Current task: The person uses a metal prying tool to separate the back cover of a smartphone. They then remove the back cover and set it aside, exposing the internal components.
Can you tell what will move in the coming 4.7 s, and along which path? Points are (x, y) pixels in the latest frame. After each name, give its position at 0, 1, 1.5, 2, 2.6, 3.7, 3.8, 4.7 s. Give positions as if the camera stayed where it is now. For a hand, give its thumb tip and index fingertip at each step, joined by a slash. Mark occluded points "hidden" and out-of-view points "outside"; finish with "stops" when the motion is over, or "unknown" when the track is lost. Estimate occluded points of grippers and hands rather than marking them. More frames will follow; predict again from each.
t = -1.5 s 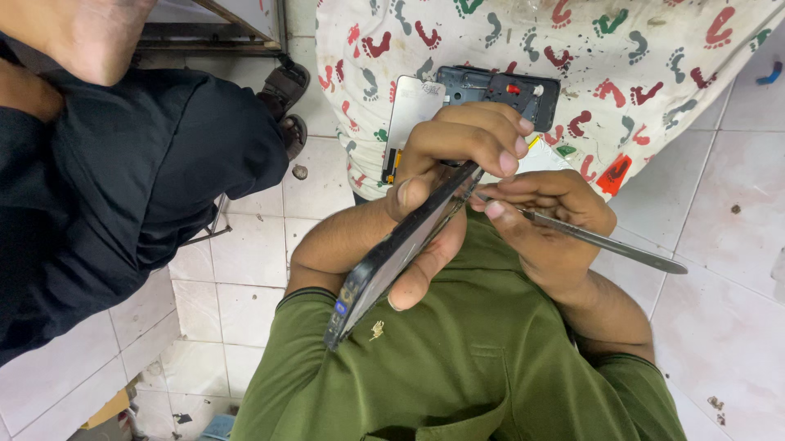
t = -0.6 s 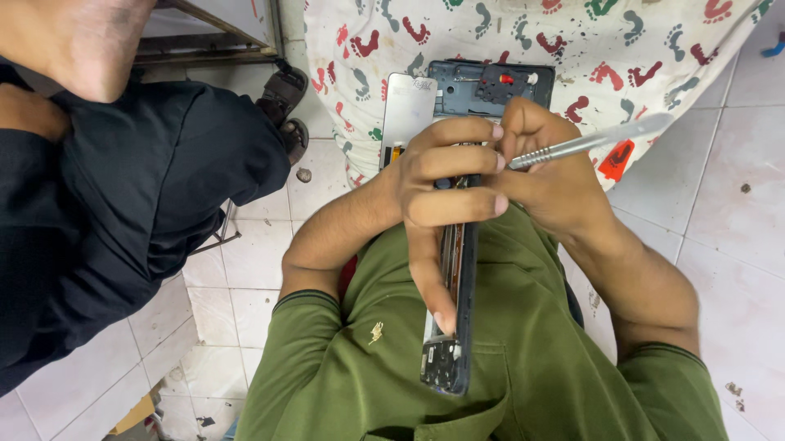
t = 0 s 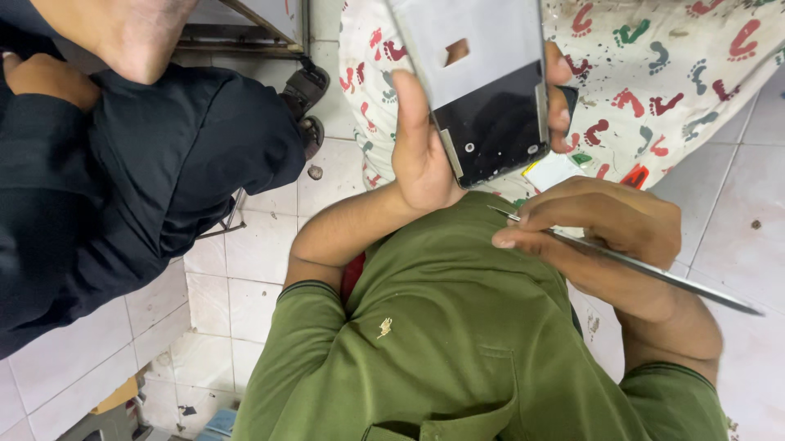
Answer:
silver and black phone frame: (481, 80) (475, 86) (419, 90) (459, 211) (459, 197) (459, 195) (460, 196) (472, 221)
metal prying tool: (626, 261) (580, 217) (559, 197) (589, 195) hidden hidden hidden hidden
left hand: (382, 78)/(538, 73) (406, 87)/(511, 70) (353, 126)/(480, 72) (454, 159)/(558, 109) (487, 191)/(541, 89) (477, 186)/(529, 86) (483, 190)/(532, 90) (489, 218)/(535, 133)
right hand: (511, 244)/(533, 227) (500, 190)/(483, 168) (497, 179)/(544, 151) (541, 193)/(538, 167) (525, 178)/(528, 169) (526, 158)/(533, 143) (522, 146)/(526, 136) (527, 171)/(527, 160)

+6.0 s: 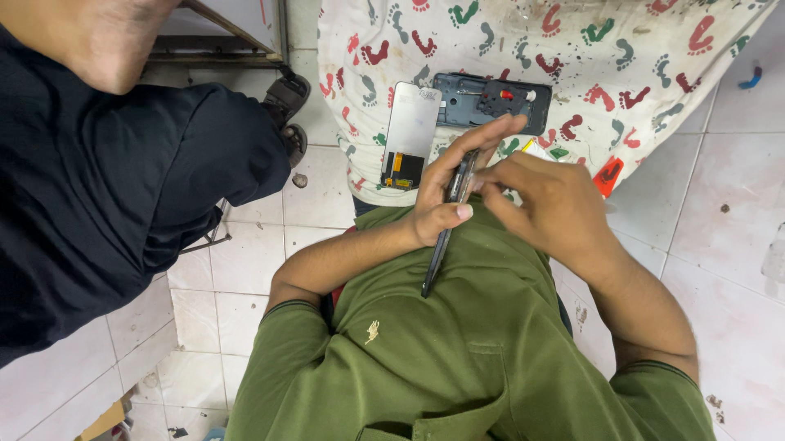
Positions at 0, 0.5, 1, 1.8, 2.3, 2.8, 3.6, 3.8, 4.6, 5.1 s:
silver and black phone frame: (449, 220) (448, 205) (448, 182) (444, 121) (439, 127) (451, 136) (483, 105) (468, 126) (473, 168) (455, 91)
metal prying tool: hidden hidden hidden (482, 196) (473, 190) (495, 178) (537, 155) (526, 162) (507, 166) (498, 218)
left hand: (463, 210)/(500, 120) (463, 196)/(498, 100) (468, 168)/(499, 72) (456, 93)/outside (450, 124)/(498, 1) (450, 144)/(532, 28) (431, 160)/(505, 42) (424, 184)/(487, 83) (438, 227)/(487, 147) (397, 28)/(494, 25)
right hand: (489, 187)/(485, 179) (483, 179)/(485, 169) (471, 189)/(481, 181) (456, 189)/(455, 182) (450, 197)/(450, 188) (444, 201)/(442, 207) (501, 140)/(521, 123) (490, 143)/(510, 121) (478, 158)/(490, 153) (508, 187)/(496, 174)

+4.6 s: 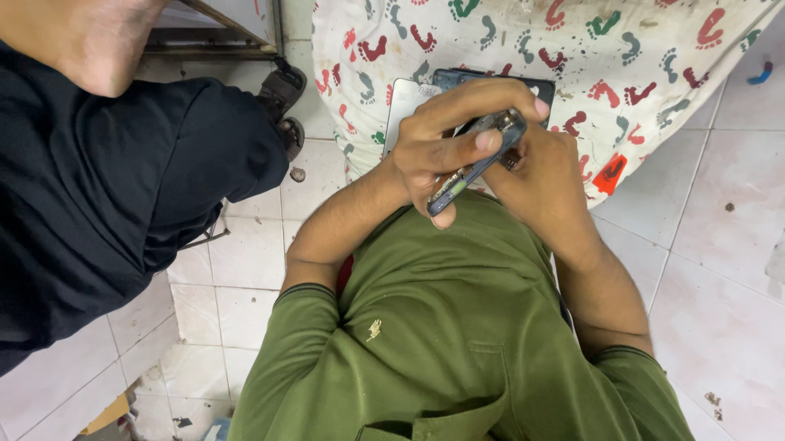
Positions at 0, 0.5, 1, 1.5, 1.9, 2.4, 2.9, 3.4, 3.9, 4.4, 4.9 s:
silver and black phone frame: (478, 162) (460, 84) (495, 165) (496, 161) (500, 137) (529, 104) (523, 105) (529, 116) (541, 145) (515, 180) (466, 198)
metal prying tool: (510, 160) (501, 213) (492, 267) (537, 239) (532, 214) (530, 195) (512, 213) (505, 231) (553, 257) (555, 246) (521, 221)
left hand: (441, 222)/(494, 140) (402, 18)/(501, 16) (518, 103)/(560, 125) (489, 121)/(511, 145) (485, 89)/(520, 113) (496, 67)/(527, 101) (484, 72)/(509, 106) (494, 78)/(480, 125) (513, 111)/(489, 139) (507, 133)/(514, 167) (451, 127)/(483, 204)
right hand: (481, 152)/(493, 148) (512, 183)/(500, 169) (490, 239)/(485, 216) (494, 196)/(486, 172) (496, 179)/(503, 136) (474, 163)/(476, 144) (463, 163)/(458, 155) (459, 178)/(444, 164) (482, 195)/(465, 178) (489, 221)/(472, 203) (476, 204)/(469, 188)

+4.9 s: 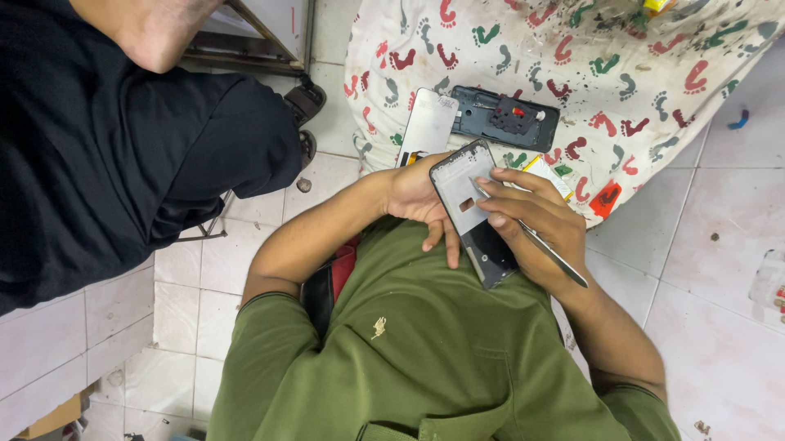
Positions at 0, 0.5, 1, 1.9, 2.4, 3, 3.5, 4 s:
silver and black phone frame: (476, 213) (481, 232) (488, 232) (494, 239) (492, 233) stops
metal prying tool: (531, 234) (525, 278) (538, 281) (601, 280) (564, 299) (545, 295) (519, 289) (528, 298)
left hand: (468, 146)/(491, 221) (480, 187)/(516, 170) (485, 191)/(524, 171) (496, 203)/(534, 185) (493, 194)/(529, 178) (490, 192)/(524, 175) (481, 195)/(519, 171) (481, 195)/(521, 174)
right hand: (490, 215)/(484, 200) (498, 232)/(496, 218) (518, 221)/(522, 212) (545, 209)/(540, 208) (527, 216)/(526, 207) (526, 219)/(521, 207) (511, 217)/(501, 199) (523, 224)/(509, 204)

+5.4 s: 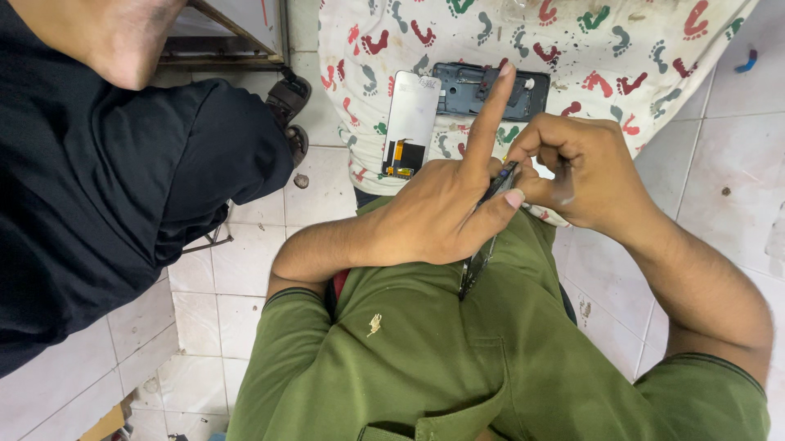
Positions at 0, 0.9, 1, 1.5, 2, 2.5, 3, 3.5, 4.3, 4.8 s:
silver and black phone frame: (487, 229) (484, 227) (483, 226) (481, 229) (481, 228) (482, 226) (476, 224) (464, 220) stops
metal prying tool: (562, 186) (562, 122) (566, 118) (552, 121) (549, 143) (575, 146) (577, 122) (624, 195) (538, 232) (528, 241)
left hand: (520, 192)/(485, 80) (506, 176)/(493, 78) (502, 172)/(493, 75) (500, 176)/(490, 79) (505, 172)/(492, 77) (502, 167)/(491, 74) (488, 168)/(488, 75) (452, 162)/(503, 158) (458, 173)/(476, 163) (455, 180)/(480, 159)
right hand: (523, 179)/(523, 160) (504, 174)/(509, 162) (513, 174)/(507, 160) (499, 169)/(513, 162) (503, 171)/(520, 161) (527, 162)/(518, 150) (531, 161)/(523, 148) (612, 162)/(550, 166) (502, 198)/(499, 179) (489, 188)/(495, 180)

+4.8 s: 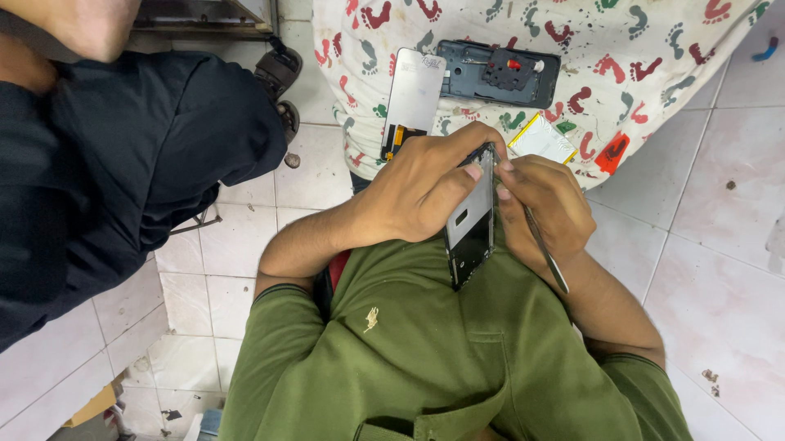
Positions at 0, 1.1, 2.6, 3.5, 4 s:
silver and black phone frame: (471, 217) (482, 222) (495, 224) (479, 211) (474, 210)
metal prying tool: (540, 239) (570, 257) (620, 198) (571, 238) (584, 217)
left hand: (470, 172)/(496, 151) (481, 179)/(516, 159) (513, 182)/(507, 181) (477, 162)/(506, 141) (501, 158)/(497, 135)
right hand: (501, 181)/(509, 173) (517, 176)/(521, 173) (540, 158)/(548, 150) (536, 201)/(555, 163) (524, 184)/(523, 168)

